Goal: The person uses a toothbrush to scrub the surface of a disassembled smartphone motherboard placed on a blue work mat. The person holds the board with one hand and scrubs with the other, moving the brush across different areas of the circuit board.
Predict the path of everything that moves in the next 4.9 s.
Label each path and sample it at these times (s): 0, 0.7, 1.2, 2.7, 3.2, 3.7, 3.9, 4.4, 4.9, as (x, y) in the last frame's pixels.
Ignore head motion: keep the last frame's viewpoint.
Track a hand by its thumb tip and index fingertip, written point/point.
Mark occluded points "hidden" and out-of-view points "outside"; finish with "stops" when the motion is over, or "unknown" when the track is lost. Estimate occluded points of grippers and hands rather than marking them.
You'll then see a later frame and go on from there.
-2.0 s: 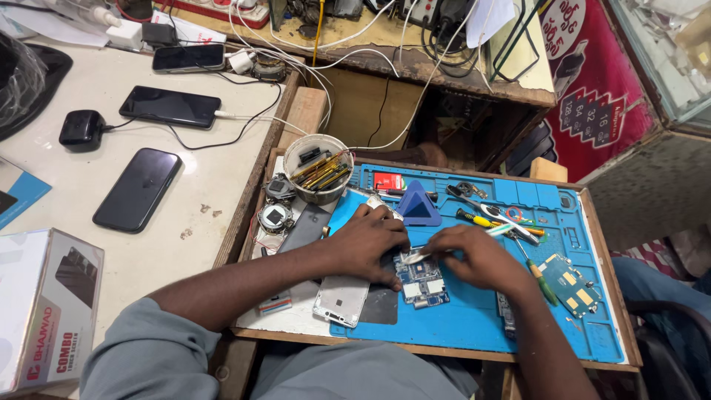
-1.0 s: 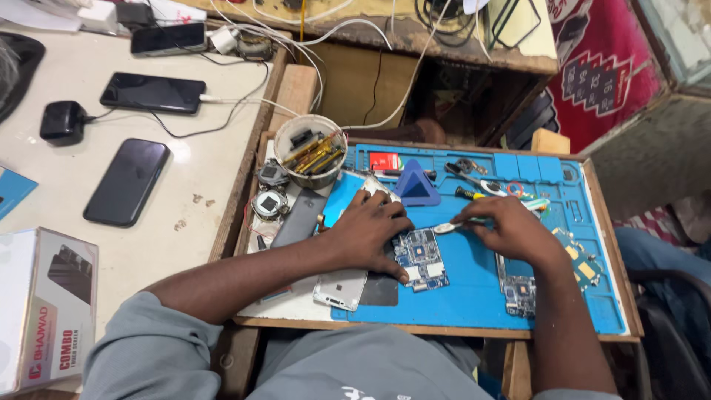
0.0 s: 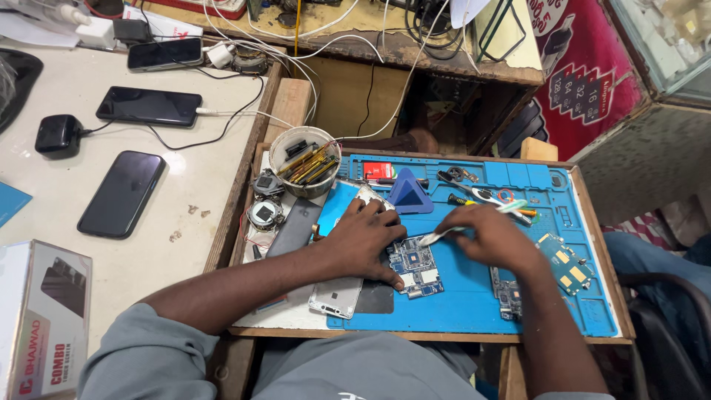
white and green toothbrush: (434, 237) (433, 255) (429, 263) (420, 264) (431, 259) (421, 261) (428, 257) (424, 261) (415, 267)
left hand: (393, 293)/(394, 239) outside outside (407, 320)/(403, 258) (408, 322)/(405, 258) (405, 319)/(403, 256) stops
right hand: (456, 243)/(436, 235) (452, 254)/(437, 249) (451, 268)/(433, 262) (451, 266)/(430, 260) (451, 265)/(431, 255) (449, 265)/(427, 254) (449, 264)/(428, 252) (448, 265)/(427, 254) (443, 268)/(422, 259)

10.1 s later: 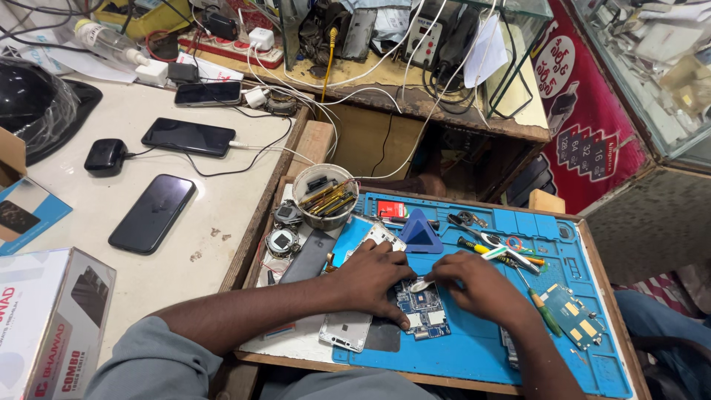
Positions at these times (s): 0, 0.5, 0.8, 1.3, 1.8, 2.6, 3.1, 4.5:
white and green toothbrush: (425, 284) (410, 291) (409, 292) (423, 284) (413, 290) (408, 292) (420, 288) (407, 294)

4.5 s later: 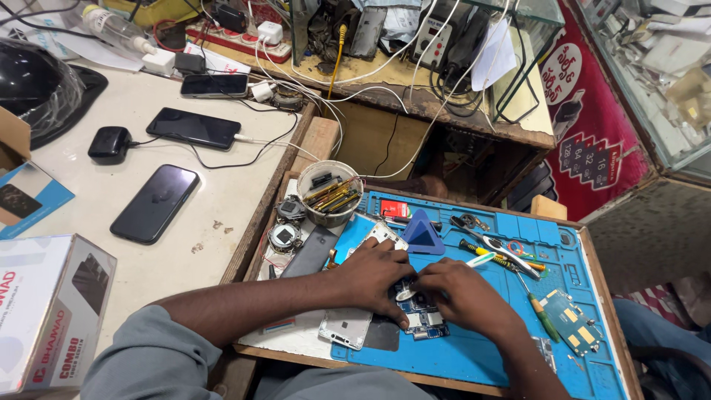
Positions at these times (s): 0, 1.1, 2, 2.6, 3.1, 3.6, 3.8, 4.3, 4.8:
white and green toothbrush: (410, 293) (427, 282) (426, 283) (417, 292) (420, 288) (409, 293) (406, 290) (427, 283) (408, 291)

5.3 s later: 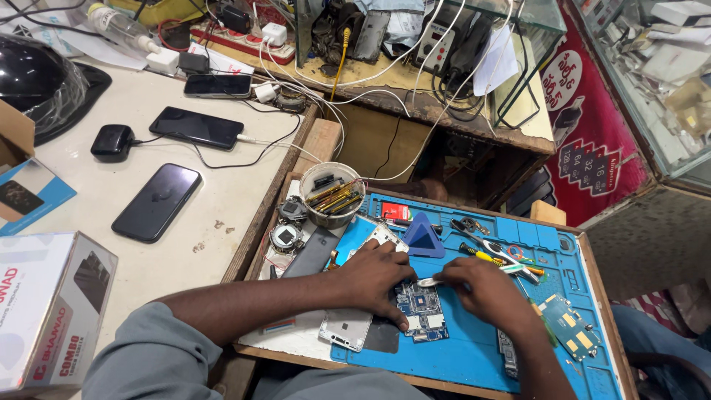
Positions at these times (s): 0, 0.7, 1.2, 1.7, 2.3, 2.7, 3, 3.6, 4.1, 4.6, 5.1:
white and green toothbrush: (432, 282) (417, 288) (430, 283) (413, 293) (410, 293) (422, 288) (409, 296) (407, 299) (421, 294) (414, 298) (431, 289)
right hand: (450, 293)/(431, 283) (441, 297)/(425, 285) (449, 293)/(427, 279) (445, 299)/(424, 287) (442, 300)/(421, 285) (440, 301)/(417, 286) (438, 306)/(418, 293) (440, 306)/(420, 295) (443, 305)/(420, 293) (445, 305)/(426, 295) (448, 303)/(428, 292)

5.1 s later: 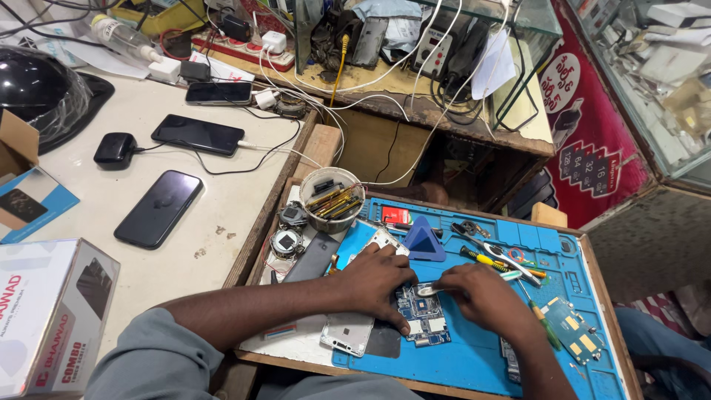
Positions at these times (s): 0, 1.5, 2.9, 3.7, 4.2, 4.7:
white and green toothbrush: (431, 290) (428, 288) (435, 296) (423, 315) (439, 311) (432, 320)
right hand: (449, 303)/(429, 292) (453, 300)/(431, 289) (453, 305)/(429, 296) (450, 317)/(430, 307) (453, 318)/(439, 306) (450, 324)/(434, 312)

